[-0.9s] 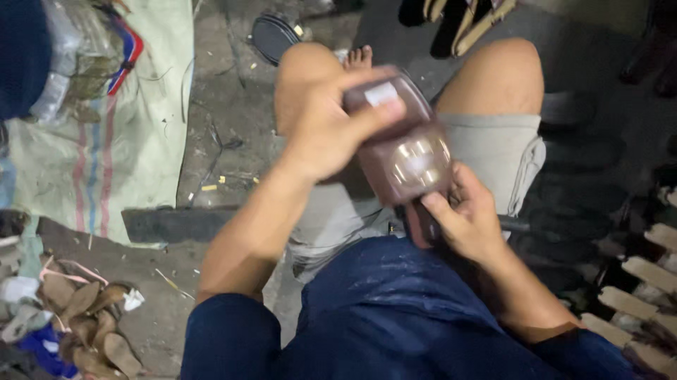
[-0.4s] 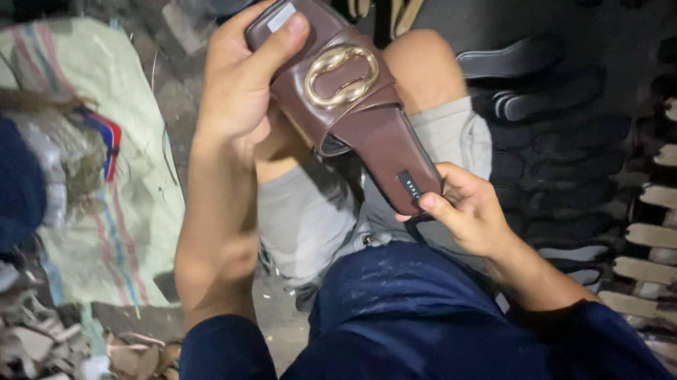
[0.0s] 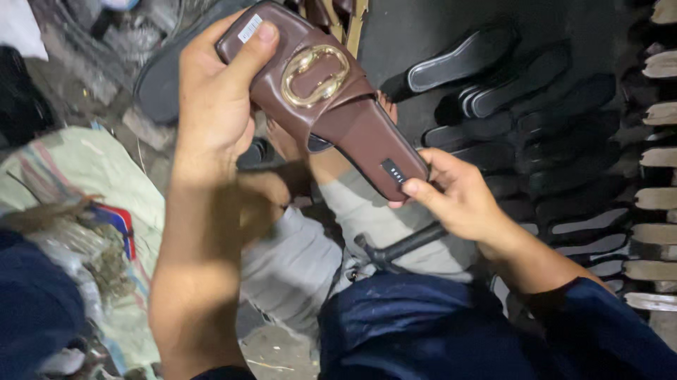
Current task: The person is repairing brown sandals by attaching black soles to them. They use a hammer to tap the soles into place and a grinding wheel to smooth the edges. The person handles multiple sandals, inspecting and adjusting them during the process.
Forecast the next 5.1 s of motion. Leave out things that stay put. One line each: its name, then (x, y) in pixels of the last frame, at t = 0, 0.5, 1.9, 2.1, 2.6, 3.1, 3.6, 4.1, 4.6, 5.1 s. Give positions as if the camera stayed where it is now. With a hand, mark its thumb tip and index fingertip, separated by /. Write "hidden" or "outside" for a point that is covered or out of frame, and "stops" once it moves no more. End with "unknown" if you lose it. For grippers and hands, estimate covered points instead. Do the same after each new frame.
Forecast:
brown sandal with gold buckle: (323, 100) outside outside stops
black rubber sole: (180, 69) (180, 69) (180, 69) (180, 61) (188, 71) outside outside (140, 32) (71, 34) (338, 225)
left hand: (268, 35)/(273, 14) (415, 63)/(393, 24) (335, 51)/(308, 11) (164, 92)/(124, 63) (170, 113)/(144, 74) (105, 68)/outside (109, 55)/(15, 22) (166, 96)/(108, 71) (139, 97)/(55, 78) (177, 238)/(142, 206)
right hand: (409, 185)/(400, 169) outside/(480, 7) outside (213, 38)/(190, 4) (226, 68)/(196, 27) outside outside (187, 16)/outside (153, 2)/outside (349, 215)/(311, 183)

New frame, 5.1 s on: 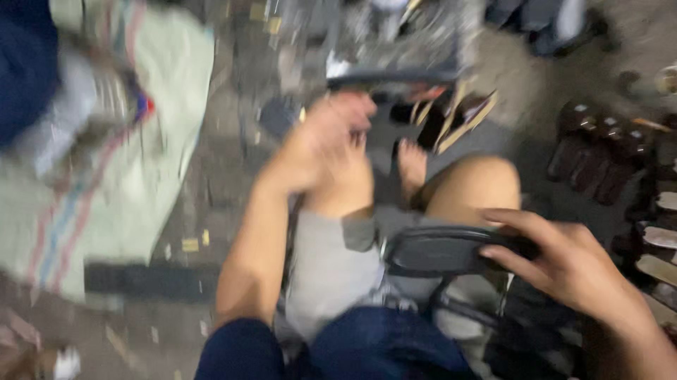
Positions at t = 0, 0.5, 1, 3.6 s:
black rubber sole: (457, 251) (490, 241) stops
brown sandal upper with gold buckle: hidden (316, 189) (318, 188) outside
left hand: (352, 156)/(353, 115) (325, 145)/(313, 141) (328, 194)/(301, 171) (496, 118)/(478, 94)
right hand: (484, 250)/(485, 209) (540, 249)/(558, 226) (600, 235)/(609, 227) (436, 5)/outside

